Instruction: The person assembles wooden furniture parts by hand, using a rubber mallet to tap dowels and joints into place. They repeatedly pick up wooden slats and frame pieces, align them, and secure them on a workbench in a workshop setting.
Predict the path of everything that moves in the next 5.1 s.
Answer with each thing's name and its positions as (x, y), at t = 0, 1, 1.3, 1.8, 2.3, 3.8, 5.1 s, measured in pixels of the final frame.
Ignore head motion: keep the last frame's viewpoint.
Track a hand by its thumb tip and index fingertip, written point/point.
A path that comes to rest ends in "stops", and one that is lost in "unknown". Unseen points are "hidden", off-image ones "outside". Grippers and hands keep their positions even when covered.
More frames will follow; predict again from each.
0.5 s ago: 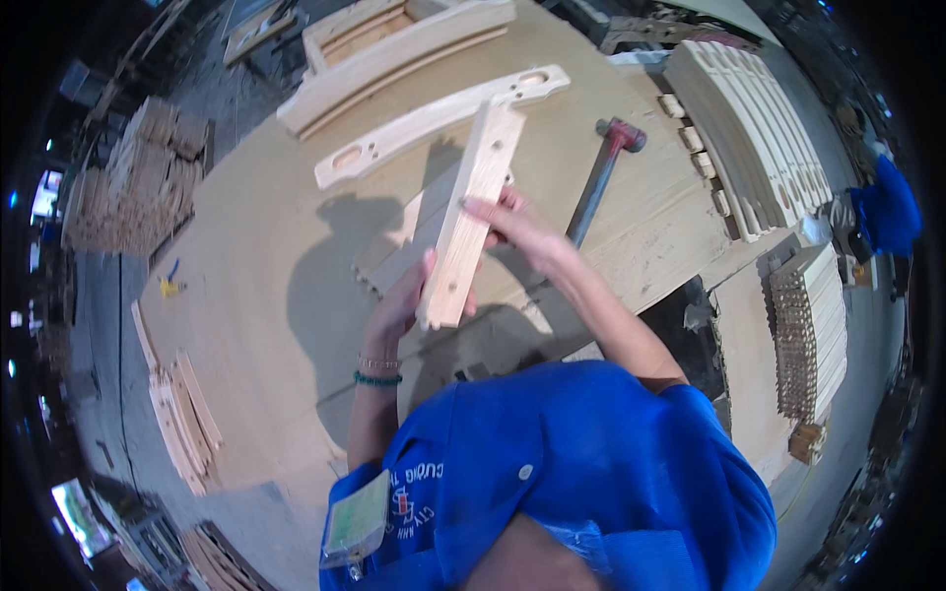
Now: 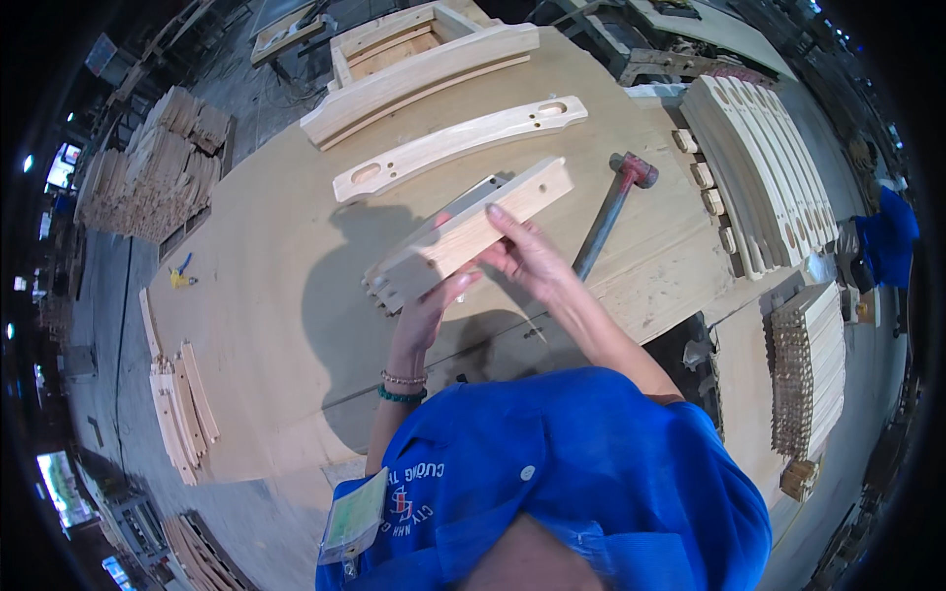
short wooden rail with dowel ends: (473, 232) (361, 219) (394, 214) (396, 217) (391, 180) (506, 170) (456, 135)
wooden leg piece with drilled holes: (429, 233) (429, 233) (429, 233) (429, 233) (429, 233) (429, 233) (405, 118)
left hand: (461, 271)/(451, 228) (306, 235)/(315, 213) (345, 223)/(353, 199) (377, 227)/(359, 199) (397, 181)/(381, 170) (510, 191)/(488, 164) (354, 180)/(357, 130)
right hand: (497, 204)/(477, 212) (485, 194)/(465, 198) (501, 188)/(486, 193) (502, 196)/(484, 201) (591, 211)/(579, 206) (547, 184)/(533, 177) (483, 194)/(462, 163)

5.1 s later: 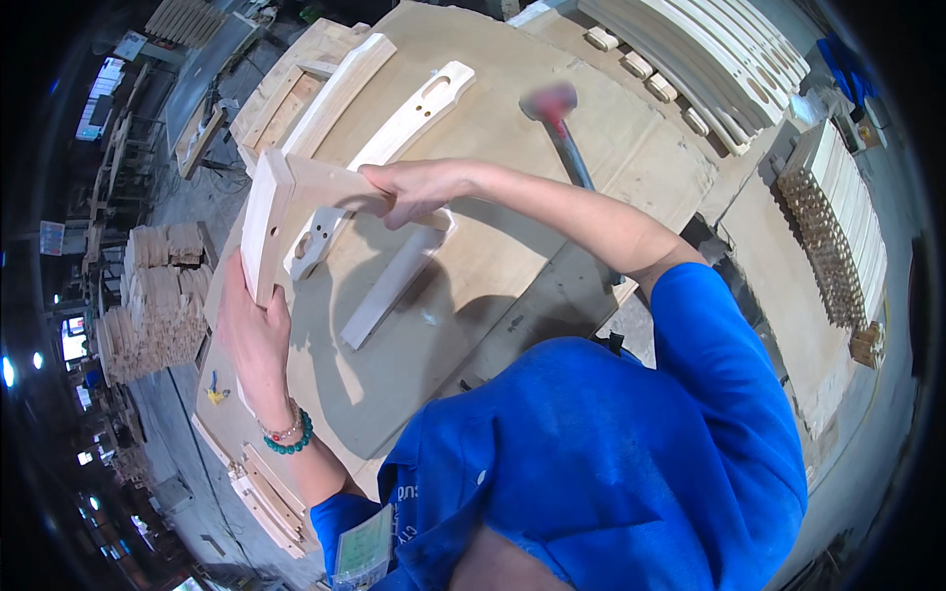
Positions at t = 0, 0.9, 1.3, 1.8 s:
short wooden rail with dowel ends: (337, 186) (325, 235) (320, 225) (328, 229)
wooden leg piece with drilled holes: (263, 225) (238, 289) (237, 274) (245, 278)
left hand: (268, 288)/(246, 247) (254, 331)/(236, 310) (253, 317)/(233, 293) (258, 318)/(238, 297)
right hand: (389, 226)/(361, 205) (391, 254)/(378, 220) (387, 239)/(370, 209) (401, 239)/(386, 212)

